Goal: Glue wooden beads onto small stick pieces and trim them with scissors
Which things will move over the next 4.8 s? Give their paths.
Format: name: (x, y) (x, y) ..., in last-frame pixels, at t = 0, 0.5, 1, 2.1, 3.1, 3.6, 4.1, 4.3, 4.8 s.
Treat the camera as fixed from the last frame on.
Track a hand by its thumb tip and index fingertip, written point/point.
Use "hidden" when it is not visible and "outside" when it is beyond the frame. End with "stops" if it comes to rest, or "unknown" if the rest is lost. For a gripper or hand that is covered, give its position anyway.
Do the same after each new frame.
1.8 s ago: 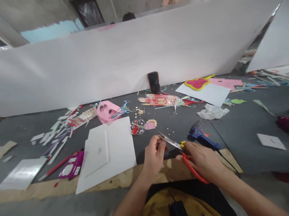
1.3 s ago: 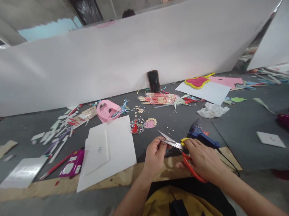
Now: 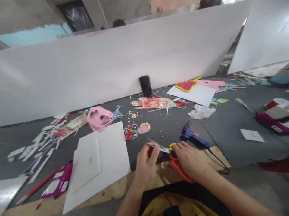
scissors with red and yellow handles: (171, 154) (169, 155) (166, 155) stops
blue hot glue gun: (193, 135) (193, 135) (191, 133) (223, 127) (229, 130) (227, 132) (228, 129) (226, 128) (229, 133)
left hand: (157, 146)/(157, 149) (155, 147)/(156, 150) (152, 148)/(152, 150) stops
right hand: (170, 157)/(173, 153) (178, 163)/(172, 151) (194, 138)/(193, 128) (227, 129)/(229, 119) (232, 134)/(226, 136) (229, 133)/(228, 138) (235, 145)/(226, 135) (233, 146)/(224, 134) (233, 135)/(226, 136)

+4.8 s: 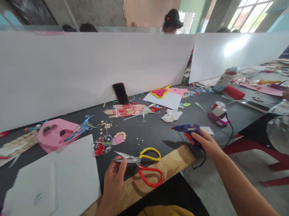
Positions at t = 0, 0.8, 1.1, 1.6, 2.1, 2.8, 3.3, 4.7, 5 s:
scissors with red and yellow handles: (140, 163) (140, 161) (139, 161) (143, 158) (146, 144) (171, 134) (138, 139) (139, 144) (140, 143)
blue hot glue gun: (190, 130) (196, 118) stops
thin wooden stick: hidden hidden hidden hidden (122, 144) (152, 125) hidden hidden hidden
left hand: (126, 159)/(125, 160) (125, 157)/(126, 159) (125, 157)/(127, 159) (129, 155)/(130, 156) (133, 147)/(131, 138) (82, 166)/(84, 158) (122, 140)/(120, 136) (125, 144)/(126, 146) (125, 144)/(125, 145)
right hand: (192, 132)/(188, 133) (200, 118)/(199, 113) (208, 109)/(207, 114) (151, 163)/(142, 147) (149, 148)/(142, 136) (167, 139)/(165, 124) (144, 140)/(137, 130) (139, 150)/(136, 138) (139, 148)/(142, 136)

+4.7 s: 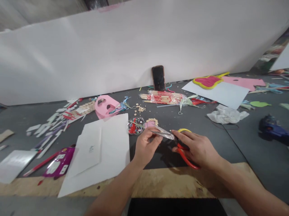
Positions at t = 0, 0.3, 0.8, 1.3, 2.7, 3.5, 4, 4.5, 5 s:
right hand: (174, 147)/(172, 132) (174, 144)/(180, 132) (175, 146)/(180, 136) (175, 144)/(181, 137) (174, 148)/(177, 137) (175, 147)/(178, 135) (175, 147)/(180, 139) (174, 146)/(179, 136) (175, 145)/(181, 138)

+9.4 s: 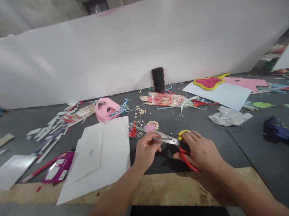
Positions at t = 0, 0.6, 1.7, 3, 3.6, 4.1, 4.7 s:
right hand: (176, 150)/(182, 141) (176, 150)/(184, 145) (179, 148)/(183, 143) (177, 148)/(182, 140) (178, 148)/(183, 143) (176, 149)/(182, 141) (176, 152)/(185, 151)

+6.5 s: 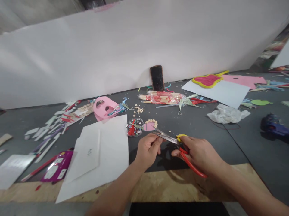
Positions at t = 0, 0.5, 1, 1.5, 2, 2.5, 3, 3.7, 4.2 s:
scissors with red and yellow handles: (179, 145) (181, 145) (196, 163) (205, 172) (202, 166) (200, 167) (200, 169) (197, 165) (199, 168)
left hand: (162, 137)/(165, 143) (162, 137)/(164, 140) (177, 157)/(178, 158) (186, 165)/(187, 167) (182, 157)/(182, 161) (181, 162)/(185, 171) (181, 162)/(183, 163) (178, 158)/(181, 163) (179, 158)/(182, 165)
right hand: (175, 148)/(183, 147) (177, 149)/(186, 150) (195, 171)/(198, 159) (203, 174)/(211, 178) (199, 172)/(204, 169) (200, 175)/(201, 165) (197, 172)/(206, 177) (195, 174)/(198, 162) (196, 171)/(206, 176)

